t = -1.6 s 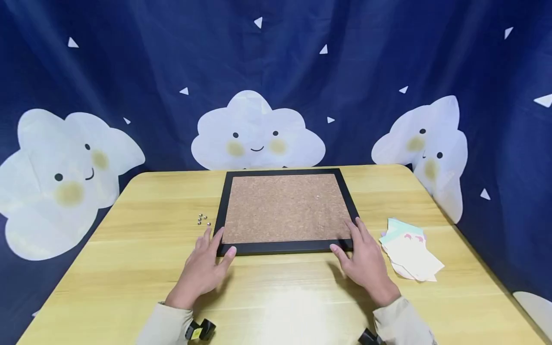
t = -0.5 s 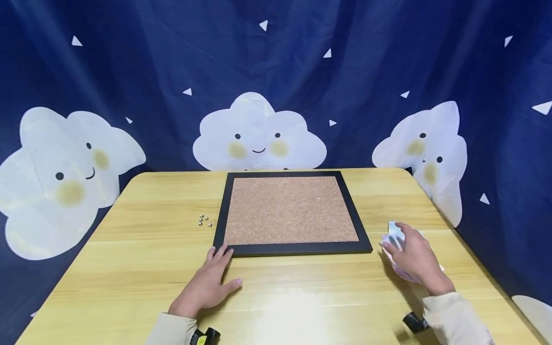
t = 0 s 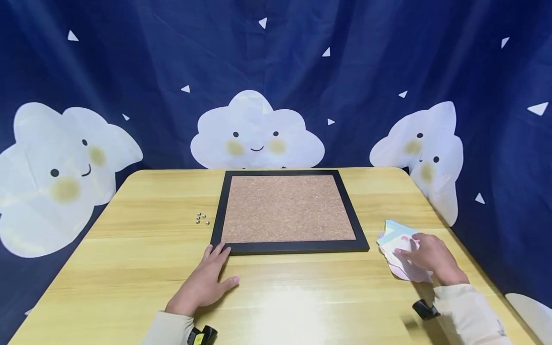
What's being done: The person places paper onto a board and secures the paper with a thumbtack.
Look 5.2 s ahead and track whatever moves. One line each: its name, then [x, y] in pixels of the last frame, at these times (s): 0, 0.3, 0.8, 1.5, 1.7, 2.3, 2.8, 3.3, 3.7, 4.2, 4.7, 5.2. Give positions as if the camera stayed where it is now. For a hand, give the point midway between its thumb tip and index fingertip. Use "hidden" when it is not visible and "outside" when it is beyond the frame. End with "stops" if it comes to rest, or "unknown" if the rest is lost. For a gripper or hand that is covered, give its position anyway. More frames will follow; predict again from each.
white note paper with teal stripe: [404, 249] [403, 249] [400, 254] [398, 245] [396, 240] [388, 230] [378, 222] [365, 214] [359, 213] [352, 217] [348, 210] [341, 205]
right hand: [406, 246] [407, 251] [414, 249] [417, 238] [414, 235] [401, 226] [391, 218] [378, 210] [369, 208] [365, 206] [362, 205] [352, 201]

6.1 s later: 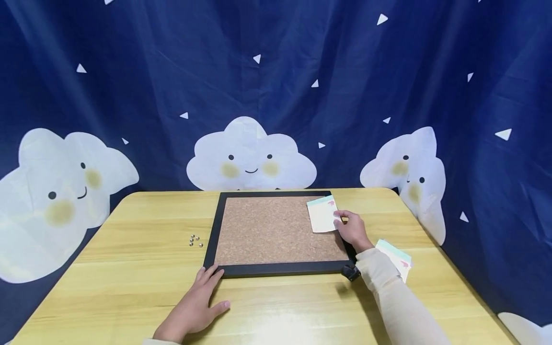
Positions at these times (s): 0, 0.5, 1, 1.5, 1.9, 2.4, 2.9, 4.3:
white note paper with teal stripe: [323, 214] [319, 212] [319, 216] [322, 229] [325, 238] [325, 241] stops
right hand: [334, 217] [330, 217] [330, 221] [333, 236] [336, 245] [337, 250] stops

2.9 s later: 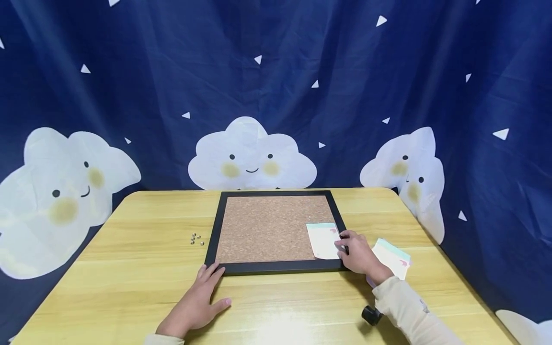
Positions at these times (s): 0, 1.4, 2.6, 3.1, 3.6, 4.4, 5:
silver thumbtack: [202, 242] hidden hidden [212, 232] [233, 234] [262, 229] [276, 231]
left hand: [227, 286] [200, 241] [194, 244] [210, 237] [233, 237] [261, 233] [275, 232]

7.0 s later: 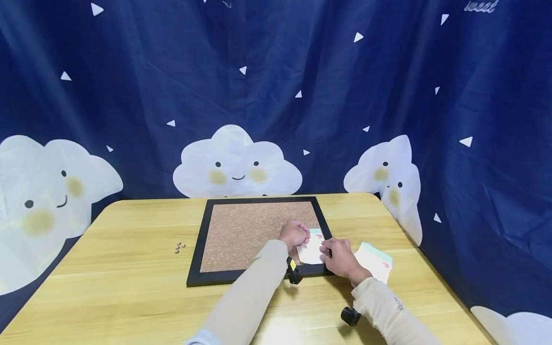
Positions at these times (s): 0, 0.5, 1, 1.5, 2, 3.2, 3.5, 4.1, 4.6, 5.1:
left hand: [308, 236] [310, 236] [309, 236] [308, 238] [307, 238] [303, 238] [304, 237] [304, 238] [303, 232] [297, 228]

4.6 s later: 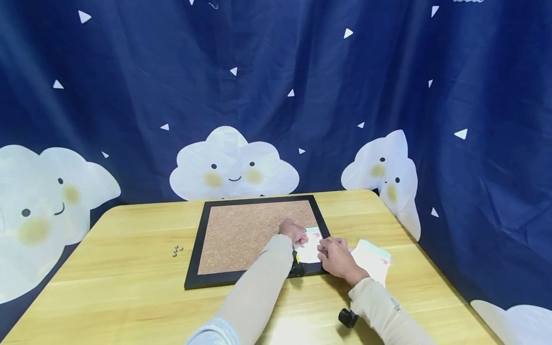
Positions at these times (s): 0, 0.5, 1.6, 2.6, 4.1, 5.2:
left hand: [300, 231] [295, 227] [268, 236] [221, 265] [216, 310] [212, 289]
right hand: [317, 253] [318, 253] [319, 252] [352, 242] [379, 263] [382, 252]

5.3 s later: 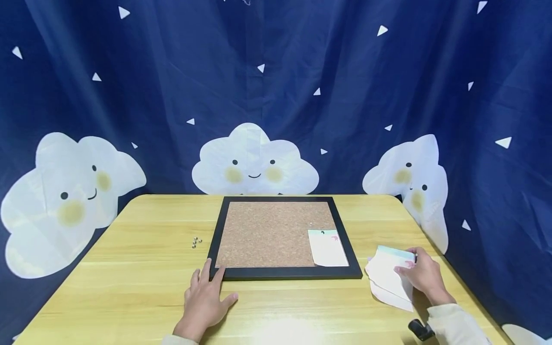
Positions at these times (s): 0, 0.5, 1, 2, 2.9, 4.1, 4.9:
white note paper with teal stripe: [390, 270] [389, 268] [384, 265] [357, 248] [348, 242] [335, 241] [321, 237]
right hand: [404, 261] [402, 256] [395, 255] [367, 247] [358, 244] [344, 241] [331, 240]

